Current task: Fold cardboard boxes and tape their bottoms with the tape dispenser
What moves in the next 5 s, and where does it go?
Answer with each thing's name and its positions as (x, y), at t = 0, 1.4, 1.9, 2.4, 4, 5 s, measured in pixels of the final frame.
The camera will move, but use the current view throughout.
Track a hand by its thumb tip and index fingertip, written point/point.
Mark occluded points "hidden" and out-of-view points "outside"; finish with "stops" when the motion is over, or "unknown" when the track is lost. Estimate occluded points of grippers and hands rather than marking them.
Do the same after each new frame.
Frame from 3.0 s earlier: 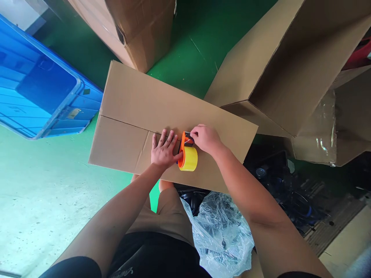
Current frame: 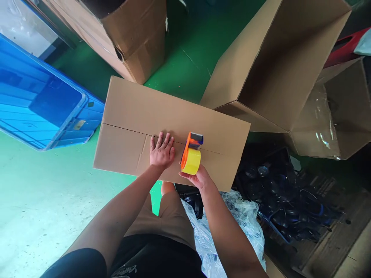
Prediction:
orange and blue tape dispenser with yellow tape roll: hidden (88, 116) (90, 120) (89, 121) (89, 119) (96, 128)
left hand: (172, 149)/(174, 138) (182, 152)/(188, 140) (183, 152)/(190, 138) (181, 153)/(188, 139) (188, 149)/(196, 137) (181, 151)/(188, 140)

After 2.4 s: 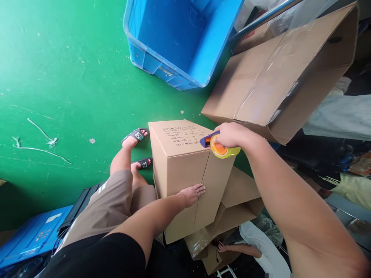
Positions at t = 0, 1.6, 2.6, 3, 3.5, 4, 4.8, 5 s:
cardboard box with folded flaps and handwriting: (190, 175) (192, 172) (189, 178) (191, 179) (191, 177) (193, 177) (197, 177) (198, 176)
orange and blue tape dispenser with yellow tape roll: (220, 144) (219, 140) (218, 157) (217, 160) (214, 159) stops
left hand: (194, 202)/(204, 199) (196, 202)/(204, 201) (193, 200)/(201, 198) (193, 200)/(201, 198) (193, 200)/(202, 201) (197, 202)/(204, 206) (197, 165)/(206, 147) (200, 164)/(206, 148)
right hand: (219, 143)/(214, 139) (217, 138)/(213, 138) (222, 156)/(220, 145) (217, 169)/(220, 158) (212, 165)/(218, 155) (212, 163)/(217, 152) stops

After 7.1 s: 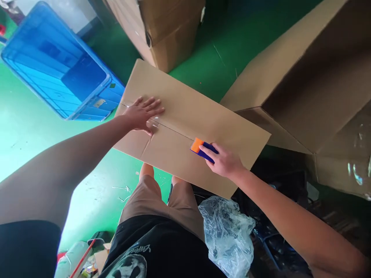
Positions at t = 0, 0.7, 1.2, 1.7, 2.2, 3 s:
cardboard box with folded flaps and handwriting: (183, 133) (182, 130) (182, 130) (196, 130) (198, 134) (197, 133)
orange and blue tape dispenser with yellow tape roll: (204, 150) (261, 176) (263, 177) (256, 173) (252, 172) (261, 177)
left hand: (157, 136)/(164, 109) (162, 130)/(157, 104) (162, 132)/(168, 100) (187, 145)/(194, 120) (230, 166)/(240, 153) (230, 164)/(237, 152)
right hand: (209, 159)/(201, 147) (264, 184)/(257, 174) (264, 185)/(258, 175) (257, 179)/(252, 171) (254, 178)/(249, 170) (256, 176)/(249, 172)

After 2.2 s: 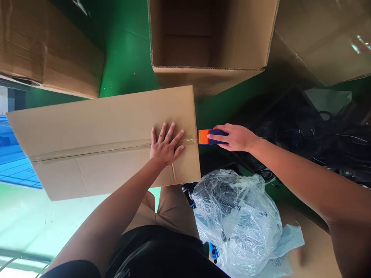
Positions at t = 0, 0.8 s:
orange and blue tape dispenser with yellow tape roll: (213, 137) (226, 137)

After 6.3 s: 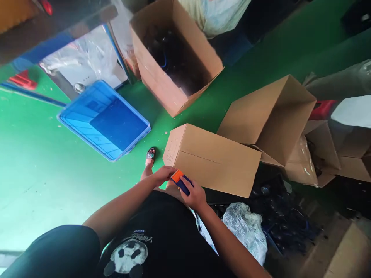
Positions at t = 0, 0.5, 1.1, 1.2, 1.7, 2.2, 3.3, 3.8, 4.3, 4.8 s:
orange and blue tape dispenser with yellow tape roll: (181, 181) (181, 171) (195, 155) (196, 155) (196, 155) (196, 156) (197, 156) (194, 153) stops
right hand: (182, 191)/(180, 178) (183, 179)/(179, 169) (200, 162)/(194, 154) (200, 162)/(194, 154) (201, 161)/(195, 154) (201, 162)/(195, 154) (201, 162)/(196, 154) (198, 159)/(192, 151) (195, 156)/(189, 148) (197, 157)/(190, 148)

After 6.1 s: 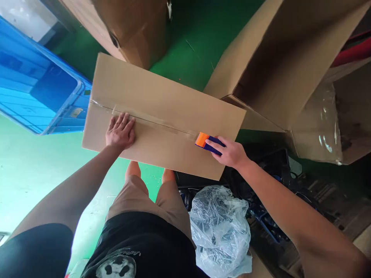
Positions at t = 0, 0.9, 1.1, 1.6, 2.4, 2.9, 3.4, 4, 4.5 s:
cardboard box with folded flaps and handwriting: (159, 120) (168, 119) (168, 119) (172, 120) (195, 122) (194, 123) (189, 127) (184, 131) (172, 125)
orange and blue tape dispenser with yellow tape roll: (210, 144) (245, 154) (244, 152) (245, 152) (248, 154) (245, 154) (229, 202) (215, 167) (218, 168)
left hand: (134, 132)/(136, 119) (131, 132)/(130, 115) (130, 132)/(129, 115) (128, 131)/(131, 120) (225, 154)/(232, 146) (224, 154)/(229, 147) unknown
right hand: (214, 151)/(207, 142) (247, 160)/(242, 152) (246, 159)/(241, 151) (247, 158)/(241, 150) (250, 159)/(243, 151) (237, 153)/(232, 154) (229, 202)/(232, 194) (223, 168)/(214, 156) (225, 169)/(220, 163)

